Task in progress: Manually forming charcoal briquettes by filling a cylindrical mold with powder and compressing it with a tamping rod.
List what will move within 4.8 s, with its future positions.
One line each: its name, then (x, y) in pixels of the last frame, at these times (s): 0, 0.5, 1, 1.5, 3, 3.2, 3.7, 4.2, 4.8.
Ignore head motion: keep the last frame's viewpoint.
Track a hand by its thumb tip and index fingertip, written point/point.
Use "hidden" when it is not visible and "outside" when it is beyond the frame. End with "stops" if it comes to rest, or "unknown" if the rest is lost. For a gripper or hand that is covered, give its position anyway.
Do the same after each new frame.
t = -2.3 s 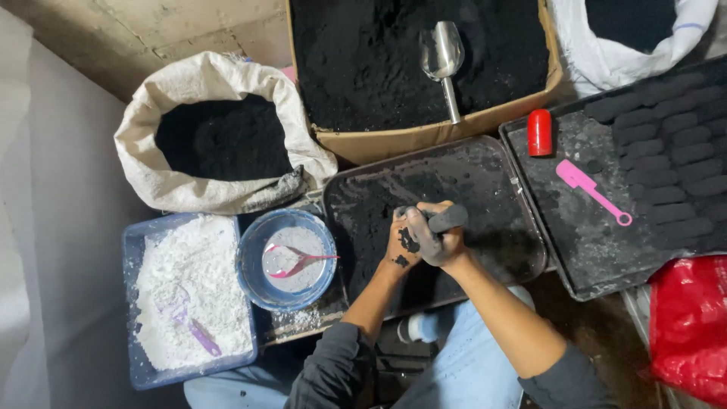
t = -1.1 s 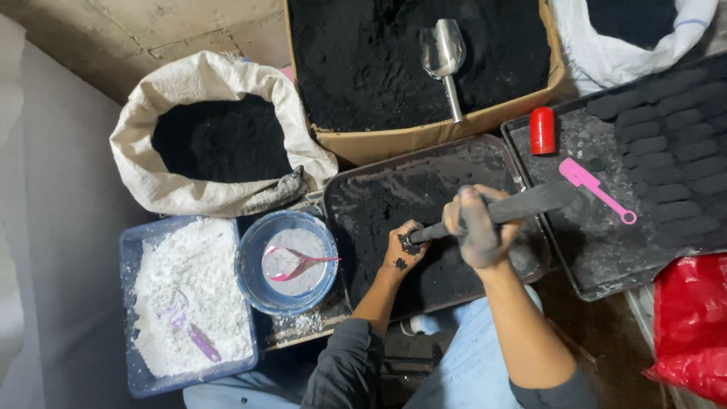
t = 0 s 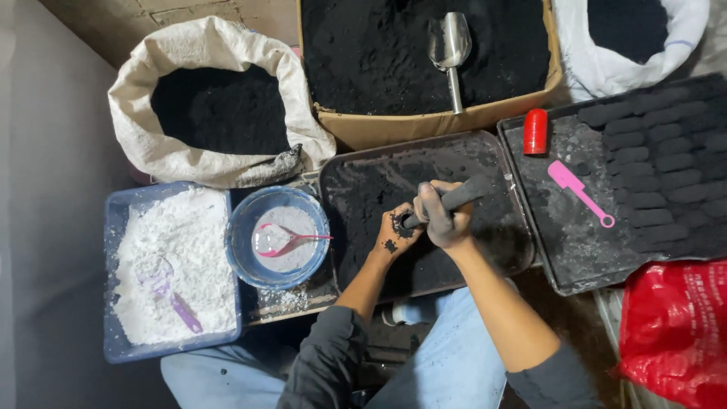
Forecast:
dark tamping rod: (448, 201) (420, 211) (442, 203) (486, 190) (452, 200) (436, 194) (461, 188) stops
right hand: (417, 182)/(429, 220) (393, 198)/(415, 228) (411, 185)/(421, 220) (462, 164)/(455, 205) (427, 180)/(427, 210) (409, 176)/(414, 207) (441, 161)/(443, 196) (458, 143)/(461, 193) (444, 165)/(447, 211)

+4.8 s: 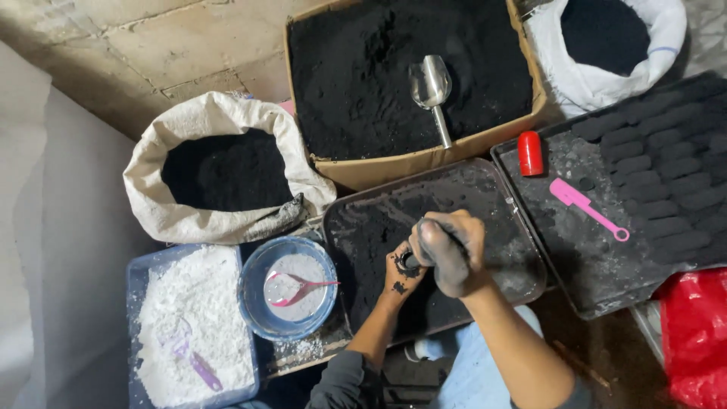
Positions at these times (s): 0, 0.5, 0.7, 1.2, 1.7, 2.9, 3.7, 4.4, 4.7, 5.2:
dark tamping rod: (437, 242) (445, 246) (439, 242) (440, 246) (464, 341) (448, 392) (449, 394) (443, 394) (441, 391) (437, 384)
cylindrical metal mold: (408, 262) (409, 262) (407, 266) (405, 261) (415, 269) (424, 274) (424, 276) (419, 276) stops
left hand: (427, 260)/(417, 257) (426, 261)/(415, 255) (432, 265)/(421, 261) (428, 265)/(417, 255) (396, 266)/(411, 272) (433, 275)/(432, 284) (433, 276)/(432, 288) (429, 277)/(429, 287) stops
right hand: (417, 225)/(429, 266) (405, 235)/(419, 264) (408, 236)/(418, 265) (404, 240)/(416, 266) (480, 343)/(440, 305) (448, 393)/(436, 386) (447, 397)/(435, 387) (440, 392)/(429, 384) (437, 387)/(428, 391) (433, 377)/(427, 386)

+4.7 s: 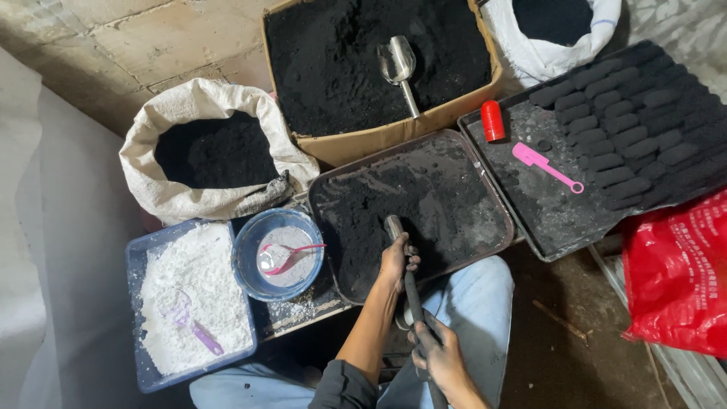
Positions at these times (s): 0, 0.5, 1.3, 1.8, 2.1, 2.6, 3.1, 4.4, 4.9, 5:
dark tamping rod: (420, 325) (416, 319) (412, 323) (421, 329) (438, 325) (462, 240) (441, 189) (439, 199) stops
cylindrical metal mold: (398, 234) (396, 232) (393, 241) (400, 255) (393, 237) (346, 205) (356, 225) stops
charcoal briquette: hidden (387, 213) (383, 216) (387, 226) (388, 225) (388, 224) (388, 224) (610, 205) (628, 207) (631, 205)
left hand: (406, 235)/(407, 243) (405, 235)/(406, 242) (402, 241)/(405, 250) (409, 254)/(413, 266) (400, 237)/(411, 252) (359, 210)/(346, 218) (372, 254)/(358, 242) (401, 255)/(394, 241) stops
right hand: (416, 319)/(409, 325) (413, 311)/(407, 319) (408, 311)/(400, 310) (416, 319)/(411, 322) (444, 334)/(433, 333) (455, 232)/(455, 232) (437, 210)/(449, 198) (606, 196)/(609, 214) (639, 205)/(634, 223) (640, 205)/(636, 223)

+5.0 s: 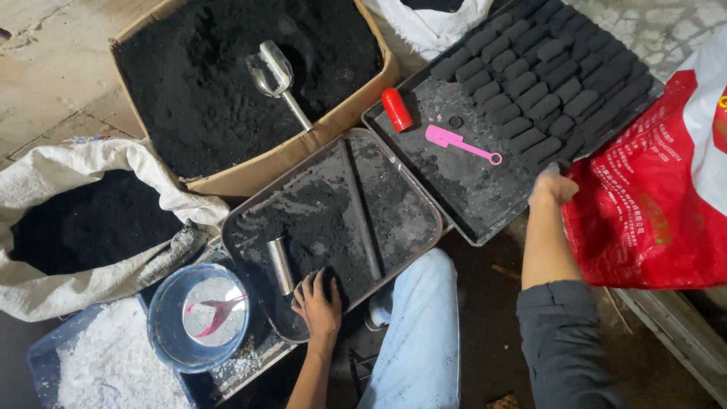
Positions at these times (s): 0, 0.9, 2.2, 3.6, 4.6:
cylindrical metal mold: (281, 266) (281, 266) (281, 266) (277, 257) (384, 200)
left hand: (334, 283)/(325, 270) (334, 281)/(326, 269) (334, 280)/(324, 269) (294, 286)/(269, 275) (287, 263)/(257, 255)
right hand: (557, 167)/(558, 184) (553, 167)/(565, 186) (558, 112)/(578, 126) (275, 259)/(288, 240) (303, 205)/(311, 185)

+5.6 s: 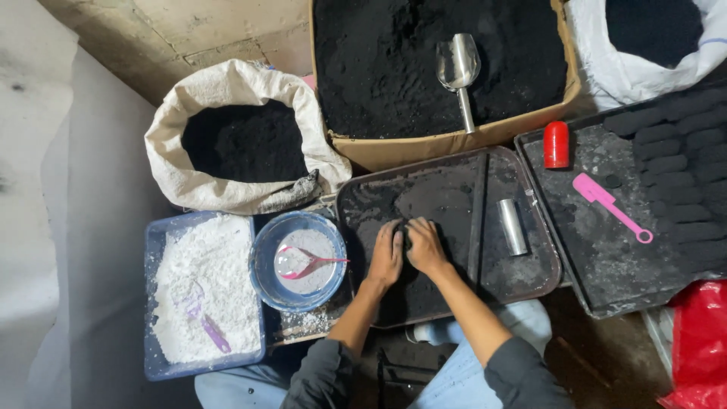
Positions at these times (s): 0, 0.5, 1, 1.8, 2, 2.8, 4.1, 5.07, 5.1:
left hand: (397, 231)/(400, 219) (391, 271)/(381, 252) (403, 271)/(388, 246) (402, 257)/(396, 236) stops
right hand: (409, 245)/(405, 226) (376, 231)/(376, 213) (400, 248)/(409, 253) (430, 205)/(436, 202) (433, 206)/(435, 203) (419, 210)/(428, 209) (407, 236)/(410, 218) (430, 206)/(431, 198) (434, 208)/(434, 199)

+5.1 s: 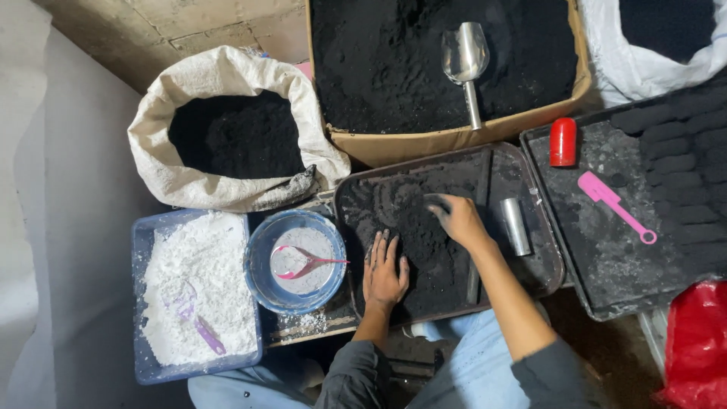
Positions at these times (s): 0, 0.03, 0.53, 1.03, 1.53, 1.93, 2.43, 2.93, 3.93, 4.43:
right hand: (433, 208)/(434, 199) (437, 210)/(437, 200) (397, 232)/(401, 227) (426, 198)/(431, 197) (427, 183)/(429, 178) (402, 263)/(404, 232) (400, 246)/(400, 236) (424, 207)/(437, 188) (410, 199)/(421, 175) (347, 210)/(343, 192)

